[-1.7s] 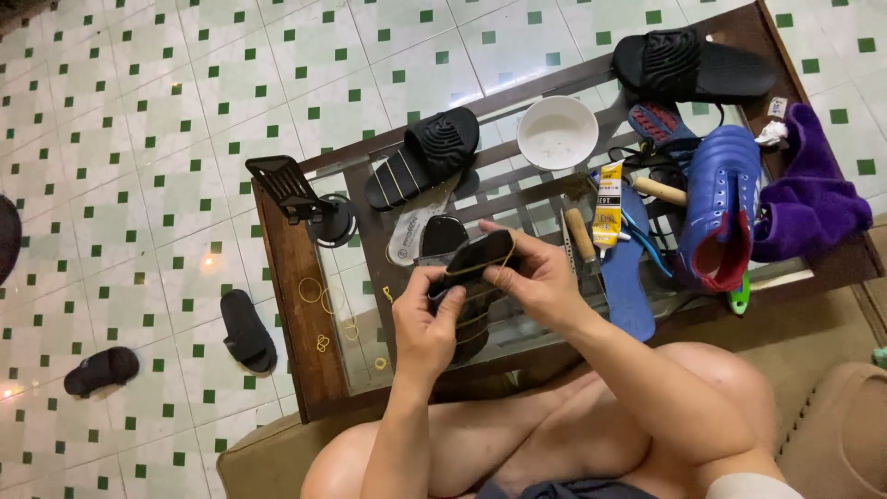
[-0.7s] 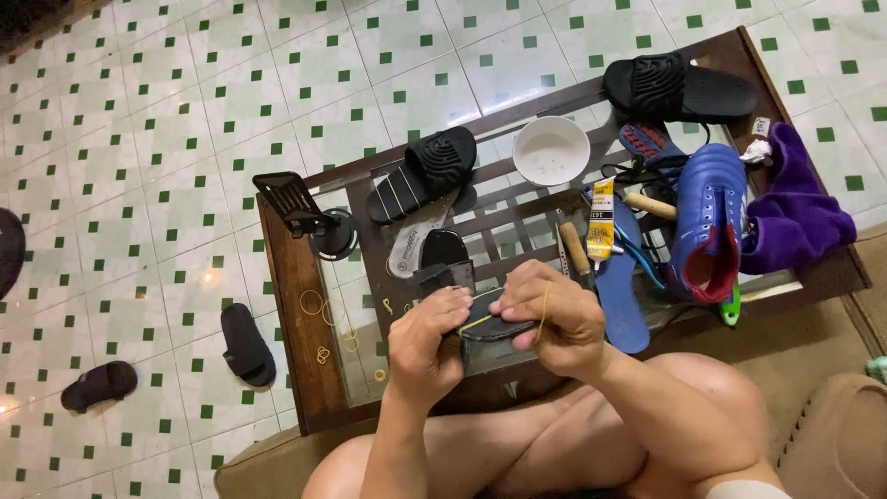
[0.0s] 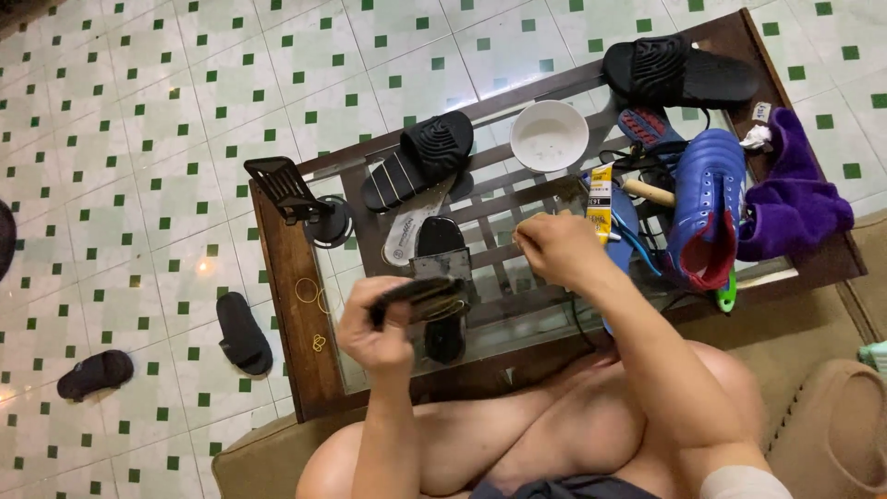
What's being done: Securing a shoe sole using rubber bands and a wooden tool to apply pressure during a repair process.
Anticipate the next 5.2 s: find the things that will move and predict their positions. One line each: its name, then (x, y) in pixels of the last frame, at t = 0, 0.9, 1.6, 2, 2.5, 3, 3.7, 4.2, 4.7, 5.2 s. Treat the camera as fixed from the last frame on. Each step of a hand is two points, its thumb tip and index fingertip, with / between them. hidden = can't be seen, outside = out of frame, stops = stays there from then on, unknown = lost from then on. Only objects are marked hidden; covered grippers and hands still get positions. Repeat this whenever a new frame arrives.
black sandal sole wrapped in rubber bands: (420, 301) (459, 282) (450, 337) (449, 343) (454, 334) (457, 339) (454, 334) (456, 329) (450, 334) (454, 336)
wooden-handled awl: (573, 239) (573, 239) (573, 239) (563, 247) (531, 296) (464, 304) (456, 291) (472, 307) (472, 279) (491, 300)
left hand: (405, 297)/(405, 291) (432, 286)/(411, 259) (436, 326)/(456, 270) (414, 310)/(466, 278) (401, 281)/(471, 276) (401, 283)/(472, 279) (412, 282)/(470, 272) (416, 278)/(473, 272) (417, 276)/(466, 275) (426, 276)/(471, 284)
right hand: (518, 241)/(522, 242) (479, 317)/(479, 307) (580, 290)/(608, 280) (582, 273)/(592, 274) (542, 328)/(531, 332) (498, 343)/(487, 352) (481, 338)/(479, 353) (497, 349)/(488, 361) (494, 329)/(499, 342) (534, 321)/(529, 322)

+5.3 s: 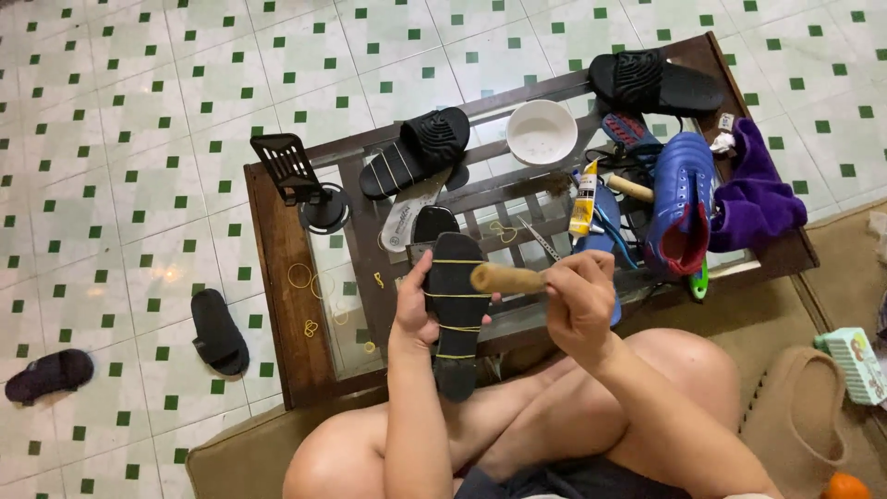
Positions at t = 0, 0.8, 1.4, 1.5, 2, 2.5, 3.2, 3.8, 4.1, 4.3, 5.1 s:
black sandal sole wrapped in rubber bands: (456, 310) (449, 300) (452, 292) (452, 294) (453, 295) (455, 294) (452, 291) stops
wooden-handled awl: (510, 280) (493, 259) (459, 252) (500, 264) (462, 242) (469, 240) (468, 269) (469, 274) (474, 289) (458, 268) (470, 227)
left hand: (434, 247)/(475, 254) (423, 245)/(472, 251) (426, 238)/(471, 244) (426, 236)/(472, 240) (425, 237)/(477, 243) (417, 234)/(476, 242) (408, 234)/(470, 237) (405, 234)/(468, 235) (405, 233)/(465, 234) (404, 232)/(464, 234) (418, 234)/(471, 239)
right hand: (551, 285)/(538, 283) (539, 250)/(529, 263) (521, 246)/(520, 261) (525, 247)/(523, 261) (521, 246)/(521, 259) (518, 243)/(522, 252) (531, 253)/(521, 270) (523, 258)/(517, 273) (529, 265)/(518, 278) (526, 266)/(517, 278) (523, 247)/(521, 255)

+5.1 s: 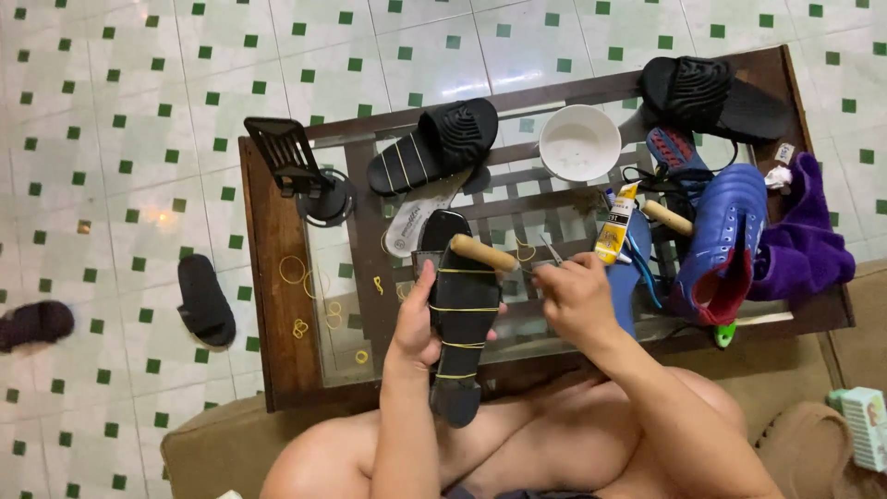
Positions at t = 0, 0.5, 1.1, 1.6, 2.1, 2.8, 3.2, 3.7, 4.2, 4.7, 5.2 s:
black sandal sole wrapped in rubber bands: (462, 326) (464, 325) (471, 329) (467, 326) (467, 324) (471, 314) (472, 310) (472, 311) (471, 302) (464, 293) (460, 286)
wooden-handled awl: (488, 255) (498, 279) (485, 270) (527, 282) (493, 275) (510, 237) (522, 258) (502, 232) (496, 234) (529, 272) (519, 255)
left hand: (429, 262)/(489, 272) (432, 256)/(490, 266) (438, 258)/(501, 274) (437, 259)/(497, 270) (434, 259)/(495, 271) (438, 223)/(514, 240) (441, 240)/(503, 243) (442, 233)/(507, 245) (439, 220)/(509, 239) (432, 220)/(500, 231) (428, 221)/(487, 227)
right hand: (545, 284)/(543, 293) (560, 288)/(550, 299) (558, 289)/(548, 299) (558, 276)/(552, 291) (561, 274)/(551, 291) (606, 273)/(582, 274) (590, 273)/(582, 284) (571, 270)/(567, 267) (582, 269)/(574, 270) (591, 246)/(573, 269) (595, 254)/(575, 270)

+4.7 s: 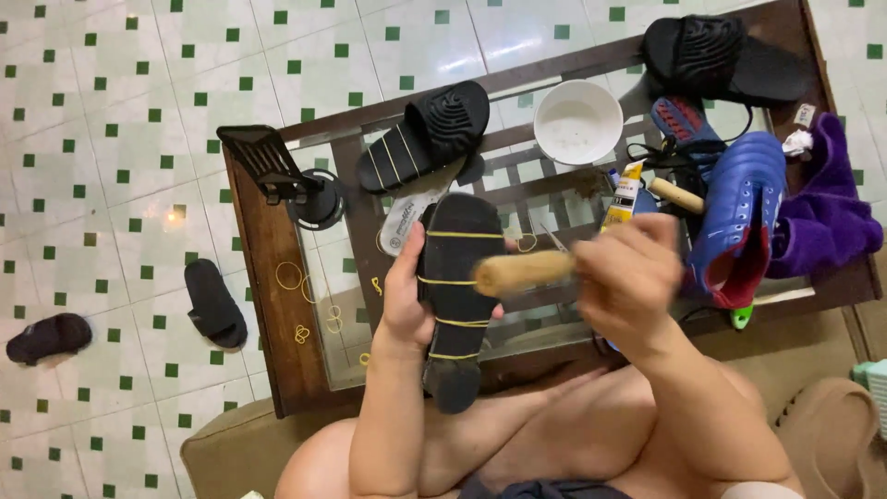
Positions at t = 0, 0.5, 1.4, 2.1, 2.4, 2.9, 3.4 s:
black sandal sole wrapped in rubber bands: (459, 297) (454, 290) (450, 290) (445, 288) (438, 283) (454, 293) (456, 294)
wooden-handled awl: (527, 272) (516, 255) (496, 318) (460, 288) (465, 279) (464, 245) (473, 212)
left hand: (421, 221)/(494, 229) (417, 223)/(480, 225) (403, 216)/(480, 216) (392, 218)/(470, 212) (385, 215)/(468, 212) (405, 217)/(481, 220) (409, 218)/(491, 228)
right hand: (592, 242)/(573, 267) (597, 250)/(576, 268) (564, 275)/(544, 292) (552, 283)/(533, 291) (554, 272)/(534, 288) (545, 257)/(534, 267) (551, 237)/(541, 245)

